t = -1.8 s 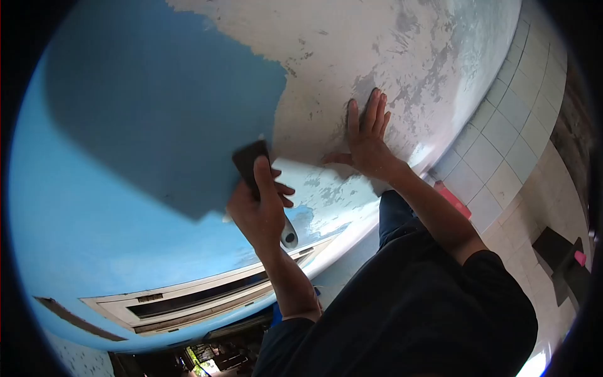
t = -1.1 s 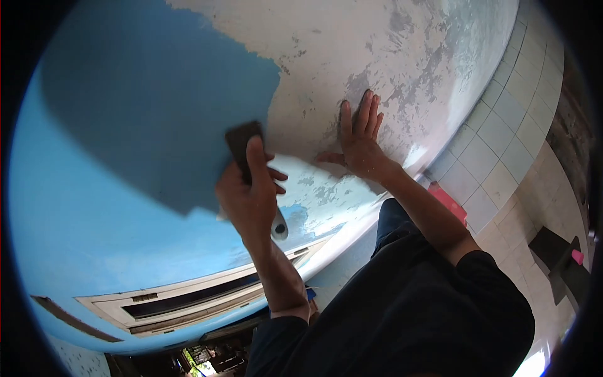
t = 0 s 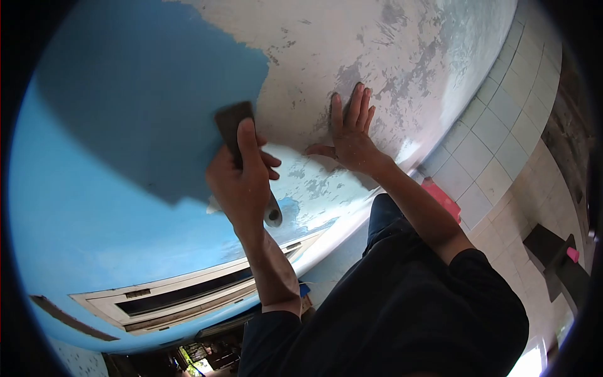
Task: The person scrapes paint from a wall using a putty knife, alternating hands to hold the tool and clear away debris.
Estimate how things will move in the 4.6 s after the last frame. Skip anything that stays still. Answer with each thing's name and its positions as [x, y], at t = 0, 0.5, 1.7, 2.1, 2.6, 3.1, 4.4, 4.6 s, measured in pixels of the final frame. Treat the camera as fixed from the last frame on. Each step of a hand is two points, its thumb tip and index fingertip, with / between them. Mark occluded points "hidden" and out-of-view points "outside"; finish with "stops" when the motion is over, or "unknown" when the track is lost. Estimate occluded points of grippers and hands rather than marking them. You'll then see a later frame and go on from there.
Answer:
putty knife with a dark blade and gray handle: [253, 165] [257, 186] [257, 176] [257, 179] [254, 172] [256, 171] [260, 167] [261, 172]
left hand: [248, 120]/[263, 142] [256, 148]/[268, 168] [254, 140]/[268, 160] [255, 142]/[268, 164] [252, 125]/[265, 151] [253, 125]/[268, 150] [255, 123]/[271, 148] [256, 126]/[273, 149]

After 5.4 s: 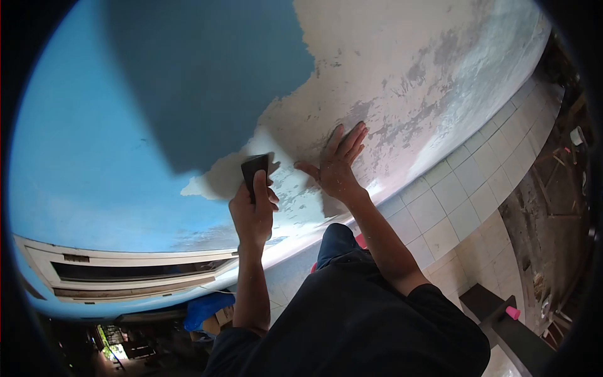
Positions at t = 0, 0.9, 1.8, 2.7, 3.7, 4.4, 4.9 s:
putty knife with a dark blade and gray handle: [260, 191] [281, 231] [339, 128] [293, 159] [303, 132] [296, 161] [306, 144]
left hand: [259, 171]/[270, 182] [283, 231]/[283, 227] [175, 241]/[178, 235] [158, 237]/[159, 229] stops
right hand: [294, 167]/[343, 127] [391, 232]/[397, 208] [331, 159]/[343, 118] [292, 177]/[283, 151] [302, 161]/[293, 129] [302, 174]/[291, 146] [309, 164]/[299, 133]

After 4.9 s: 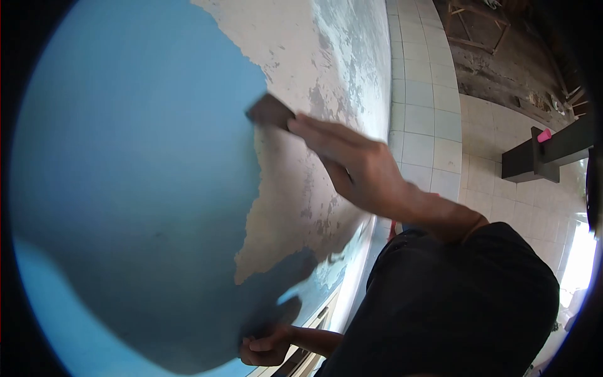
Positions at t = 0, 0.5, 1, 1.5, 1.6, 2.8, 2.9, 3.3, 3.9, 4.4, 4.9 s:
putty knife with a dark blade and gray handle: [306, 135] [302, 110] [308, 118] [310, 136] [306, 117] [302, 101] [309, 125] [302, 103] [298, 127] [304, 153] [318, 218]
right hand: [322, 152]/[295, 128] [319, 131]/[293, 101] [326, 136]/[295, 110] [327, 147]/[296, 124] [326, 137]/[294, 111] [319, 127]/[291, 100] [326, 141]/[297, 116] [322, 123]/[292, 93] [320, 156]/[287, 127] [324, 172]/[291, 150] [330, 229]/[317, 187]

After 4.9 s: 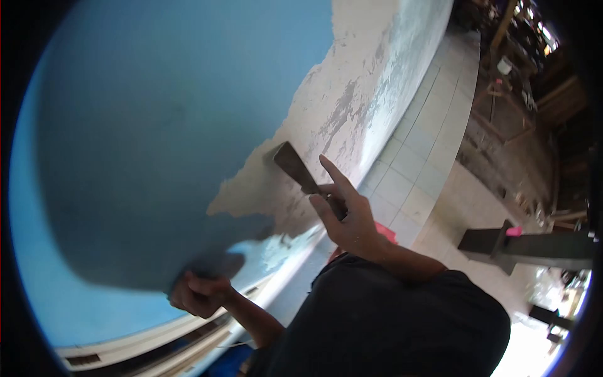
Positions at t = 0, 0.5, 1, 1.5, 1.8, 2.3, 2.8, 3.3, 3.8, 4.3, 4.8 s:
putty knife with a dark blade and gray handle: [311, 187] [299, 232] [282, 211] [283, 199] [288, 192] [290, 187] [287, 170] [289, 180] [287, 168] stops
left hand: [187, 281]/[185, 273] [292, 217]/[306, 209] [271, 185]/[281, 186] [274, 158]/[280, 176] [277, 150]/[284, 169] [273, 151]/[283, 168] [270, 127]/[278, 147] [275, 135]/[275, 155] [269, 127]/[280, 148] [269, 122]/[278, 145] [271, 119]/[278, 146]
right hand: [316, 201]/[323, 159] [327, 224]/[327, 177] [317, 70]/[336, 37] [314, 101]/[327, 70] [319, 116]/[328, 88] [319, 122]/[327, 91] [313, 124]/[322, 93] [294, 155]/[316, 95] [293, 170]/[325, 93] [293, 172]/[325, 95] unknown

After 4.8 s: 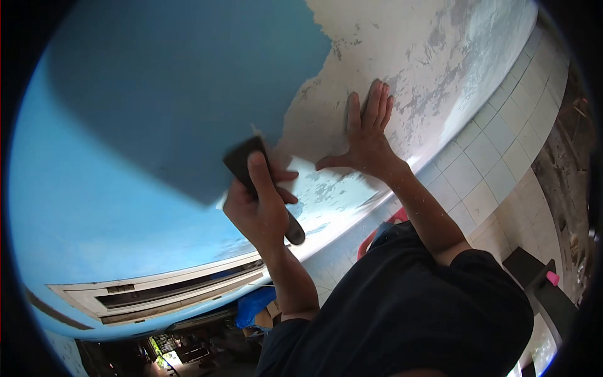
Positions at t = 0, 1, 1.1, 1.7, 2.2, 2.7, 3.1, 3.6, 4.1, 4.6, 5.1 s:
putty knife with a dark blade and gray handle: [269, 193] [268, 194] [261, 182] [263, 181] [263, 171] [278, 202] [281, 200] [279, 197] [282, 195] [287, 196] [292, 182]
left hand: [255, 149]/[274, 164] [256, 148]/[274, 164] [249, 132]/[268, 151] [248, 129]/[268, 150] [251, 125]/[271, 143] [266, 164]/[282, 177] [273, 165]/[285, 176] [274, 162]/[288, 175] [279, 158]/[292, 175] [281, 154]/[297, 167] [283, 144]/[301, 158]

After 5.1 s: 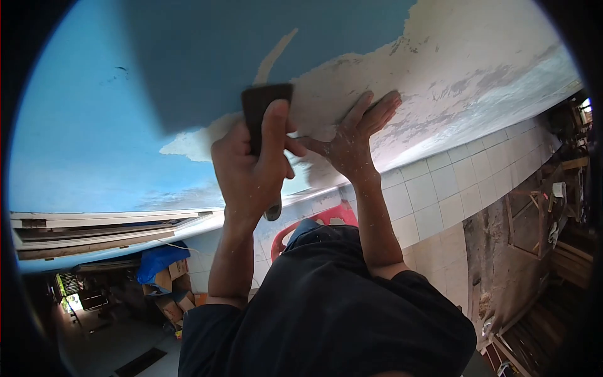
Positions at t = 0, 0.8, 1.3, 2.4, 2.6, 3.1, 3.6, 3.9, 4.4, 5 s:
putty knife with a dark blade and gray handle: [269, 153] [258, 153] [249, 164] [241, 150] [239, 147] [233, 158] [248, 142] [251, 144] [254, 158] [276, 145]
left hand: [283, 105]/[289, 129] [275, 103]/[274, 125] [262, 114]/[263, 133] [264, 96]/[261, 120] [265, 93]/[261, 116] [261, 103]/[252, 125] [283, 84]/[271, 109] [286, 88]/[273, 113] [278, 104]/[275, 127] [303, 95]/[297, 122]

